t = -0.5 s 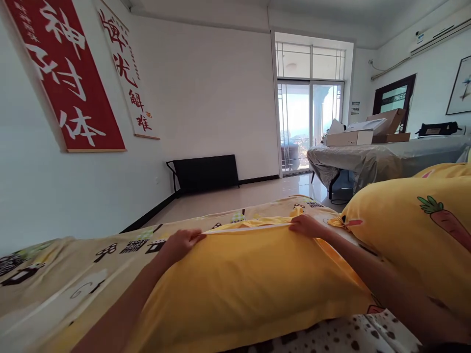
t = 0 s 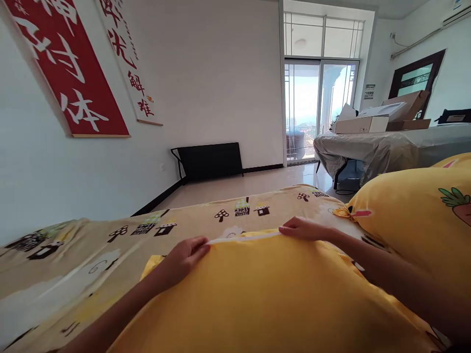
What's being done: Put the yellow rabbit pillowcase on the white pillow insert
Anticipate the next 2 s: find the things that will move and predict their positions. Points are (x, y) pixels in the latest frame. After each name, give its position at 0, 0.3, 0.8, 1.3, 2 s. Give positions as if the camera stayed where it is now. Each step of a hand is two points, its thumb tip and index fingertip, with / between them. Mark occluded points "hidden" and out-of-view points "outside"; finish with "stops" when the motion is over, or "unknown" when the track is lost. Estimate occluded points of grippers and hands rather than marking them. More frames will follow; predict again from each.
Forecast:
yellow rabbit pillowcase: (258, 299) (258, 293) (256, 299) (264, 294) (258, 254)
white pillow insert: (248, 248) (249, 254) (251, 255) (232, 264) (253, 264)
left hand: (213, 247)/(201, 260) (226, 282)/(225, 284) (235, 266)/(229, 278) (287, 275)/(287, 273) (312, 258)/(314, 246)
right hand: (281, 235)/(296, 238) (280, 261)/(285, 265) (286, 248)/(294, 258) (298, 240)/(288, 233) (316, 228)/(305, 222)

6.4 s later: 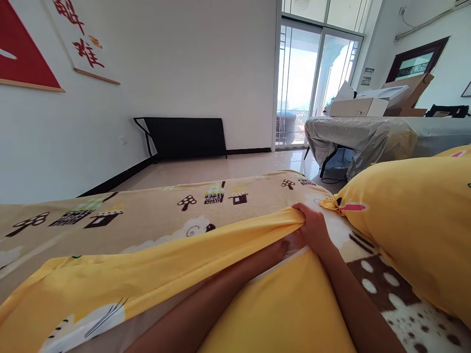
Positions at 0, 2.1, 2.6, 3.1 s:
yellow rabbit pillowcase: (250, 304) (244, 307) (246, 304) (204, 266)
white pillow insert: (177, 306) hidden hidden (211, 295)
right hand: (297, 222)/(290, 213) (285, 228)/(282, 230) (284, 230)/(285, 234) (299, 211)/(295, 222)

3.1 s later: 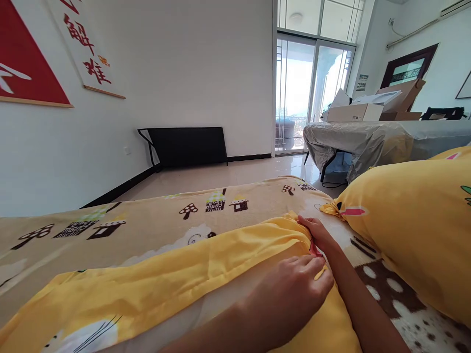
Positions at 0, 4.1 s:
right hand: (299, 217)/(295, 228) (242, 155)/(257, 179)

